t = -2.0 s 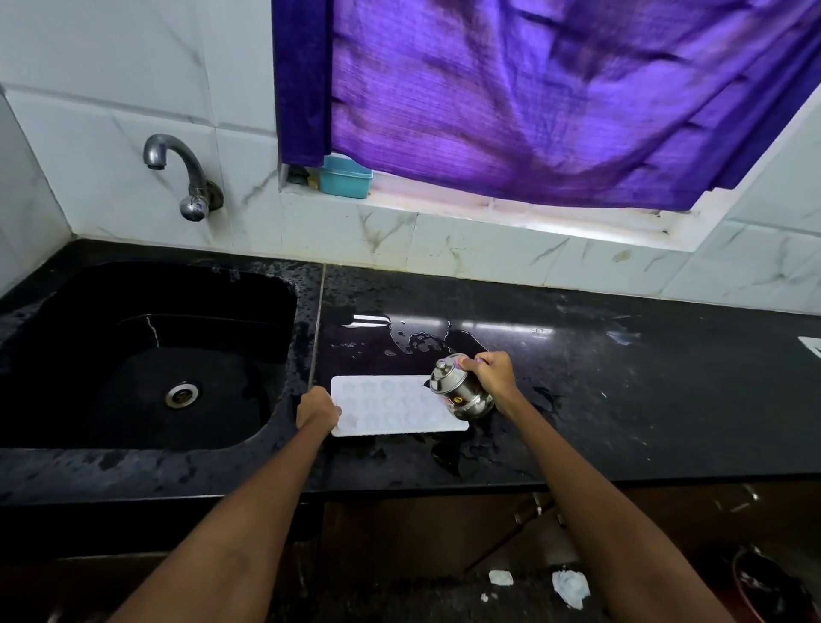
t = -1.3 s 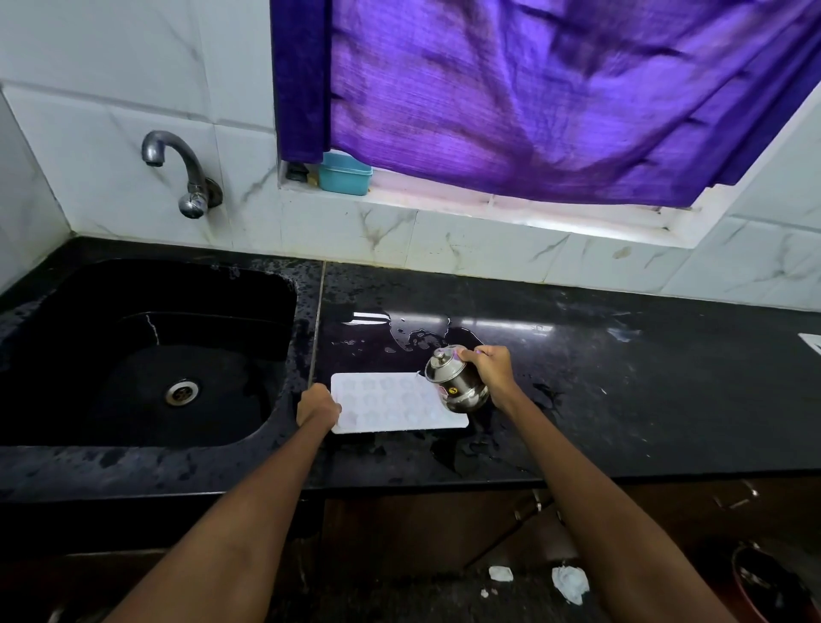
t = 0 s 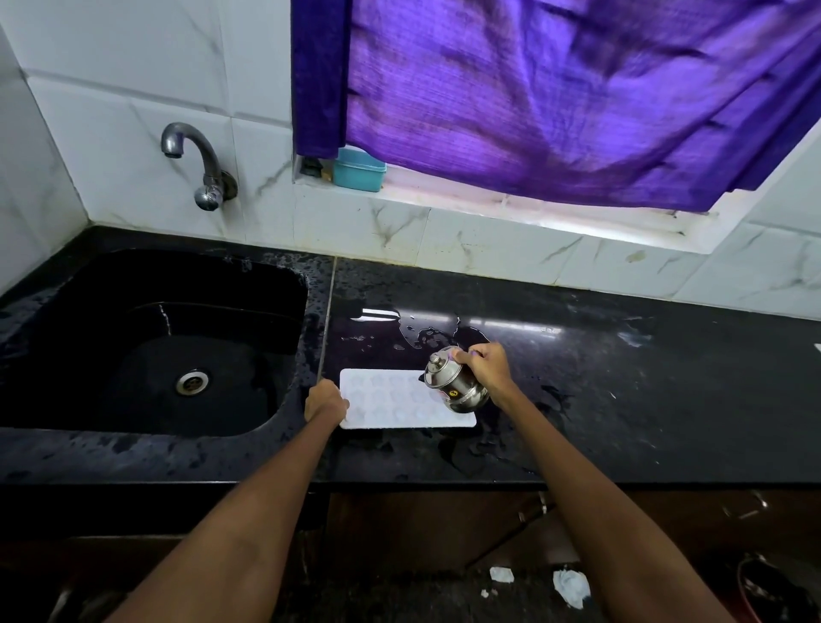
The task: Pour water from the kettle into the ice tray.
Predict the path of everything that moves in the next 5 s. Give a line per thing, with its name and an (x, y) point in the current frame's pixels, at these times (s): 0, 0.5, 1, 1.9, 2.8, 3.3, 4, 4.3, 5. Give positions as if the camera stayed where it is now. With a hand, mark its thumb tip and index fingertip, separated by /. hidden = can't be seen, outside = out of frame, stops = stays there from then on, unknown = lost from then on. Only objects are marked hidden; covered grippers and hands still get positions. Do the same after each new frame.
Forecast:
small steel kettle: (455, 380) (454, 377) (443, 363) (432, 379) (422, 371) (407, 376) (407, 378) (408, 366) (406, 384)
right hand: (451, 357)/(478, 367) (451, 354)/(477, 361) (447, 340)/(461, 347) (428, 357)/(452, 362) (426, 346)/(448, 352) (403, 354)/(427, 358) (404, 355)/(429, 357) (414, 342)/(434, 349) (400, 362)/(427, 363)

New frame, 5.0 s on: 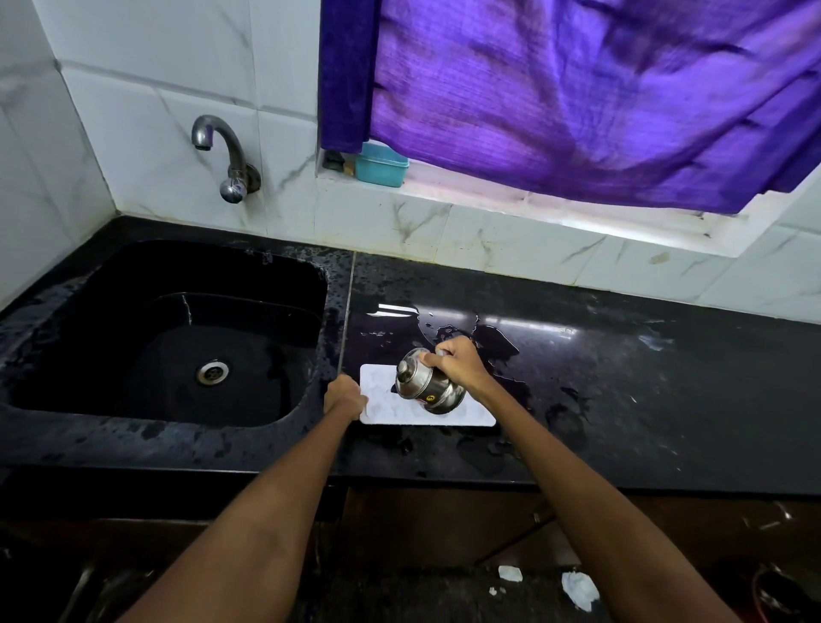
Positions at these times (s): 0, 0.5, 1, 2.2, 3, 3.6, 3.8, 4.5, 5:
small steel kettle: (428, 382) (431, 385) (432, 381) (453, 389) (466, 381) (471, 392) (472, 393) (474, 392) (493, 390)
right hand: (423, 359)/(452, 362) (423, 363)/(452, 365) (431, 360)/(463, 363) (446, 368)/(475, 370) (465, 357)/(494, 363) (464, 371)/(494, 374) (466, 371)/(495, 375) (471, 369)/(502, 374) (489, 366)/(519, 375)

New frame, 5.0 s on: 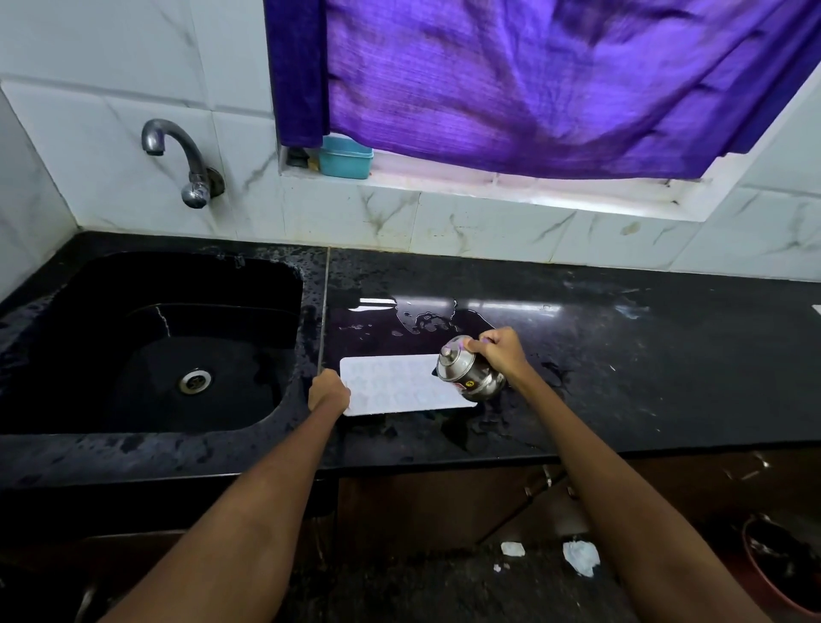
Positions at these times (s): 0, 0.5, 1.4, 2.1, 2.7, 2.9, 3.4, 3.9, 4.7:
small steel kettle: (470, 370) (470, 376) (469, 374) (482, 377) (485, 377) (485, 377) (493, 370) (499, 383) (502, 384)
right hand: (464, 347)/(492, 352) (466, 356)/(492, 358) (467, 352)/(494, 355) (480, 357)/(505, 363) (483, 358)/(505, 365) (482, 356)/(505, 365) (493, 352)/(522, 358) (495, 361)/(518, 369) (496, 364)/(518, 373)

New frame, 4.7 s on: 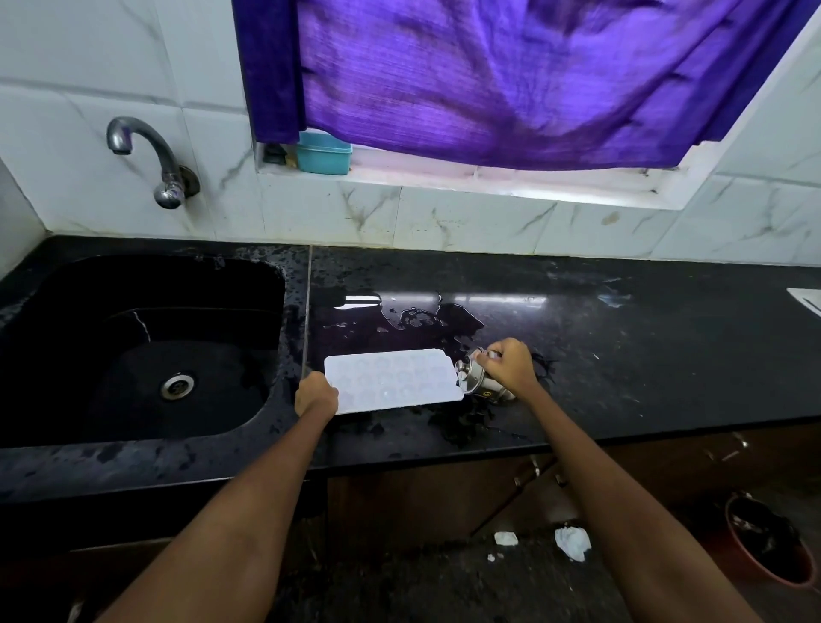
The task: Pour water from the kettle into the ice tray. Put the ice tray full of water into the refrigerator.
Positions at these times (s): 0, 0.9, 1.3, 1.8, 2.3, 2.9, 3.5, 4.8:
small steel kettle: (488, 376) (493, 360) (488, 352) (490, 350) (490, 350) (490, 350) (490, 350) hidden
white ice tray: (393, 380) (394, 381) (394, 380) (395, 380) (390, 383) (405, 390) (478, 445) outside
left hand: (327, 391)/(320, 390) (327, 393)/(322, 399) (328, 391)/(322, 396) (324, 387)/(325, 391) (319, 393)/(318, 394) (331, 388)/(334, 389) (403, 412)/(406, 414) outside
right hand: (480, 358)/(501, 365) (514, 355)/(507, 371) (504, 346)/(517, 344) (470, 378)/(458, 383) (455, 380)/(454, 378) (476, 400)/(473, 401) (556, 488)/(558, 486) outside

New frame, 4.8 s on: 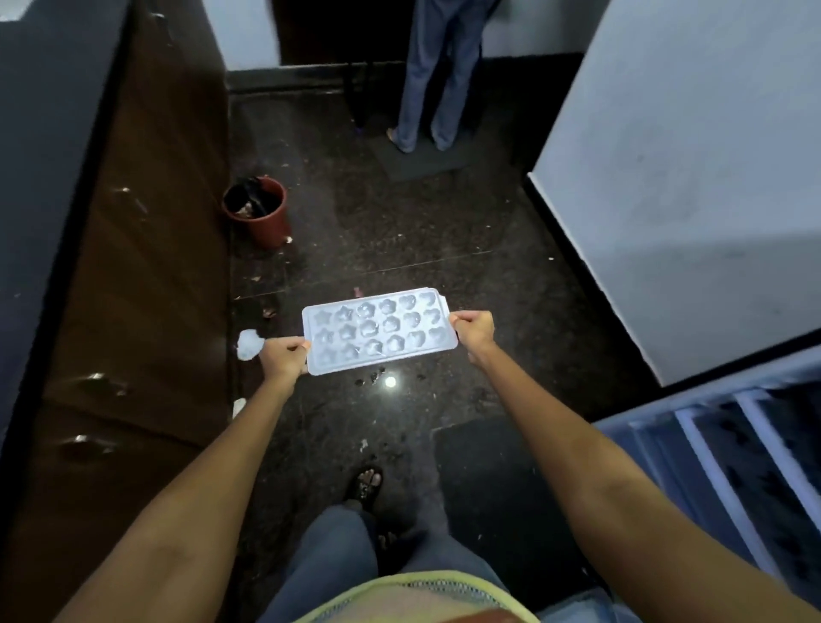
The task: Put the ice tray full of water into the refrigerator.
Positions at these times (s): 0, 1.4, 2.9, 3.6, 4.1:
white ice tray: (378, 330) (650, 454) outside outside outside
left hand: (303, 346)/(302, 342) (604, 380)/(604, 380) outside outside outside
right hand: (453, 321)/(449, 321) (720, 543)/(711, 538) outside outside outside

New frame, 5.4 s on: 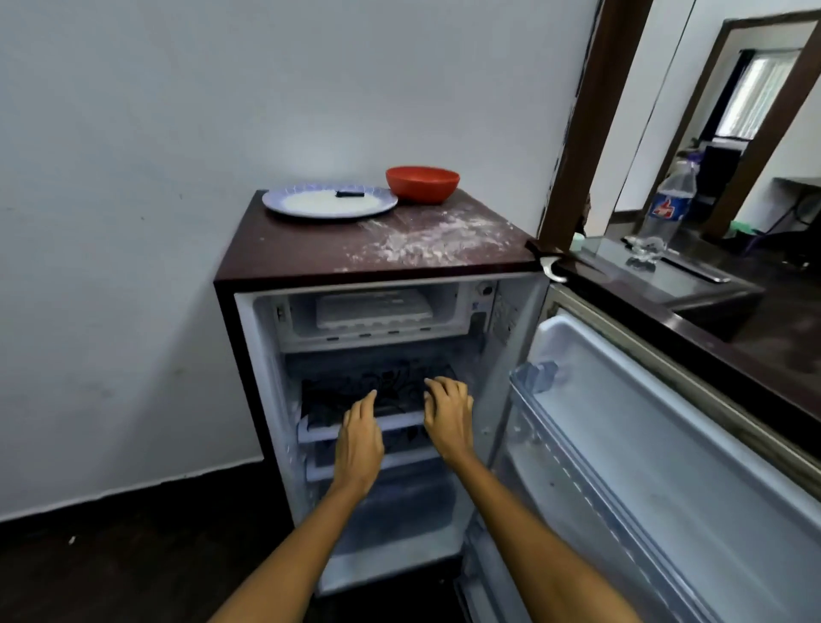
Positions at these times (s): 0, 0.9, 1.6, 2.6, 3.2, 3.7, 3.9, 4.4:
maroon refrigerator door: (654, 469) (654, 469) (608, 512) (497, 520) (452, 451) (448, 395) (439, 394) (417, 385)
left hand: (370, 419)/(367, 387) outside outside outside outside (277, 559)/(247, 501) (288, 524)/(259, 488) (275, 596)/(248, 556)
right hand: (429, 394)/(428, 380) outside outside outside outside/(383, 612) (258, 483)/(295, 468) (259, 479)/(298, 466) (279, 512)/(296, 472)

